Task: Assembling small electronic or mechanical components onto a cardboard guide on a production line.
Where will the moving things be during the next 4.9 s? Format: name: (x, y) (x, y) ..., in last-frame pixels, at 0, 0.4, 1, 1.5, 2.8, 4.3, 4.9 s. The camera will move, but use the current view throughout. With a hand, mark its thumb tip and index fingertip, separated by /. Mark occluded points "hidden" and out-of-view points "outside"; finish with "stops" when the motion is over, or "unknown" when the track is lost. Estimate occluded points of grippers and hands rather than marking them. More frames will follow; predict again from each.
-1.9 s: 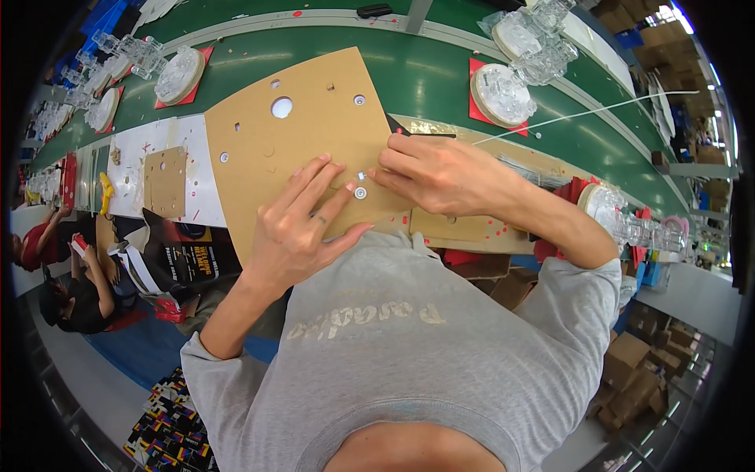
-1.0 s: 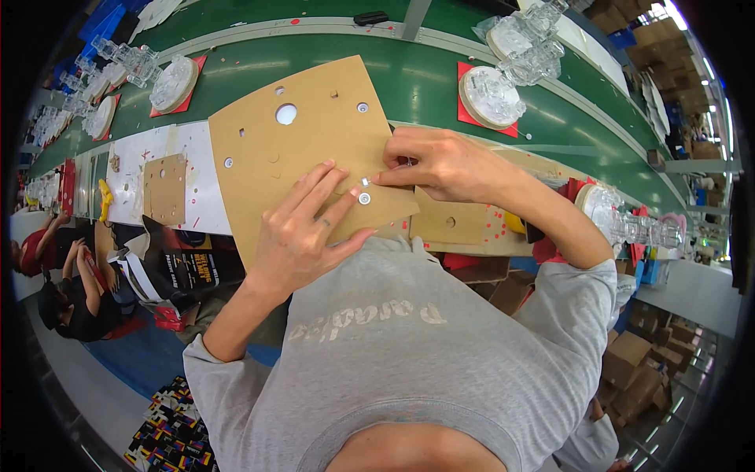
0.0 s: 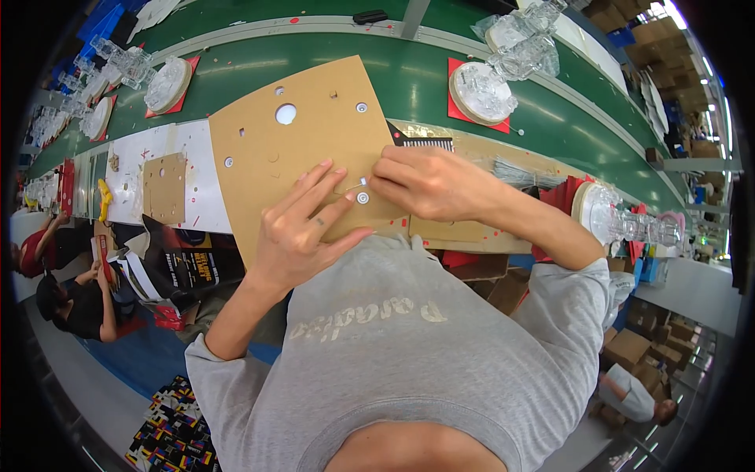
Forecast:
long silver twist tie: (519, 181) (350, 187) (353, 195) (338, 187) (410, 183) (409, 180) (413, 187)
left hand: (361, 230)/(348, 197) (354, 212)/(340, 174) (340, 196)/(332, 193) (276, 203)/(265, 208) (300, 247)/(277, 222) (304, 247)/(276, 220) (266, 221)/(259, 210)
right hand: (402, 195)/(382, 178) (395, 198)/(389, 185) (370, 238)/(347, 169) (373, 221)/(351, 162) (338, 228)/(293, 207) (325, 225)/(299, 209) (330, 220)/(310, 204)

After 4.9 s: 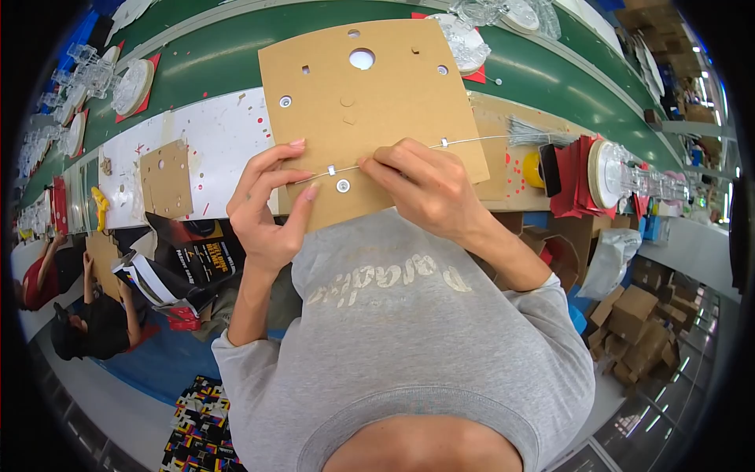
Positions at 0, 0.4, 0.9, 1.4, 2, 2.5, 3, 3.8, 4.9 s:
brown cardboard panel with holes: (363, 122) (367, 127) (362, 128) (357, 138) (375, 140) (386, 162) (389, 168) (389, 162) (392, 162)
long silver twist tie: (477, 139) (480, 146) (472, 145) (467, 151) (455, 162) (487, 172) (497, 189) stops
left hand: (311, 187)/(306, 174) (309, 181)/(299, 190) (277, 170)/(271, 181) (292, 136)/(277, 97) (390, 174)/(416, 119) (411, 199)/(424, 119) (415, 189)/(424, 114) (412, 174)/(422, 110) (399, 142)/(416, 124)
right hand: (387, 179)/(368, 162) (367, 220)/(356, 175) (366, 224)/(341, 181) (385, 241)/(388, 208) (556, 41)/(548, 25) (532, 13)/(518, 1) (459, 119)/(448, 108) stops

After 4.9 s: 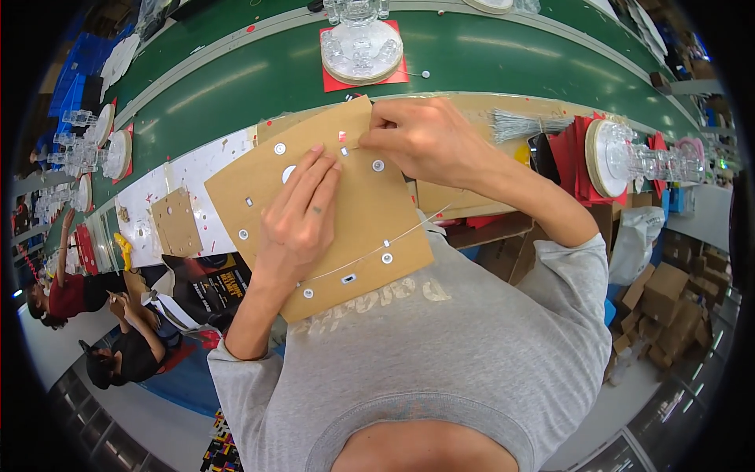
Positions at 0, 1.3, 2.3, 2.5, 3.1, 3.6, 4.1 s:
brown cardboard panel with holes: (319, 212) (316, 198) (320, 210) (324, 210) (321, 191) (311, 183) (307, 189)
long silver twist tie: (436, 215) (440, 194) (441, 196) (443, 198) (422, 197) (428, 130) (404, 144)
left hand: (326, 189)/(334, 170) (330, 178)/(335, 149) (341, 161)/(332, 141) (344, 150)/(333, 134) (338, 142)/(334, 124) (303, 145)/(306, 136) (276, 145)/(278, 144)
right hand: (388, 149)/(371, 145) (379, 152)/(364, 135) (389, 155)/(367, 144) (392, 154)/(371, 144) (381, 149)/(368, 133) (361, 177)/(353, 155) (291, 149)/(282, 138)

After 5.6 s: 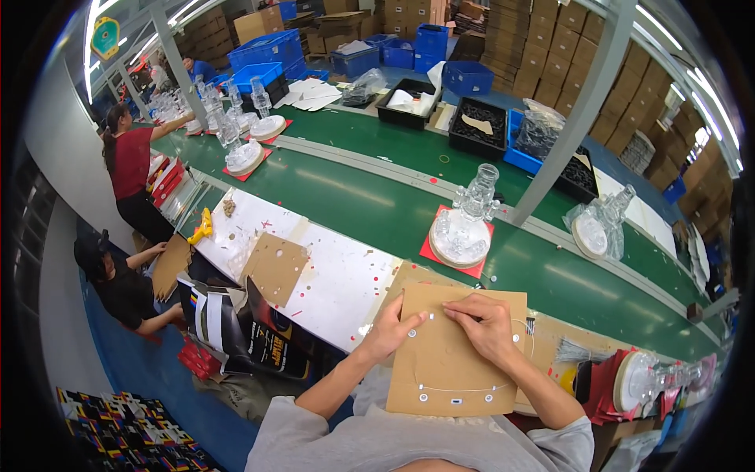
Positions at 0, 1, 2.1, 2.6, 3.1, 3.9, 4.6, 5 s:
long silver twist tie: (532, 342) (529, 335) (528, 331) (515, 378) (509, 379) (521, 334) (517, 339) (486, 312)
left hand: (424, 316)/(426, 291) (426, 313)/(428, 294) (423, 312)/(427, 292) (422, 313)/(427, 294) (416, 320)/(419, 294) (426, 318)/(418, 289) (411, 303)/(412, 304) (411, 292)/(414, 290)
right hand: (450, 313)/(445, 304) (455, 322)/(445, 313) (455, 329)/(450, 313) (466, 328)/(453, 316) (460, 326)/(451, 314) (457, 323)/(452, 315) (437, 361)/(449, 319) (472, 359)/(491, 326)

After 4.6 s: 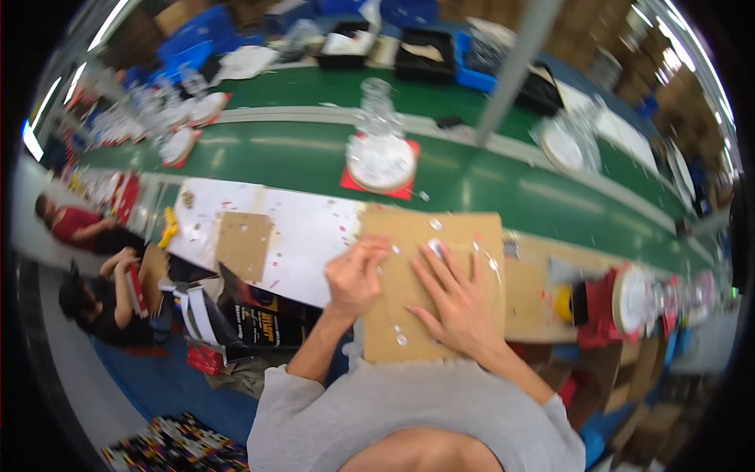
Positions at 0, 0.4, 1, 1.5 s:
long silver twist tie: (497, 271) (459, 245) (482, 267) (475, 274)
left hand: (374, 249)/(375, 251) (372, 238)/(375, 236) (373, 228)/(380, 233) (375, 228)/(383, 223)
right hand: (415, 307)/(417, 260) (452, 299)/(465, 260) (469, 310)/(487, 278) (462, 313)/(476, 295)

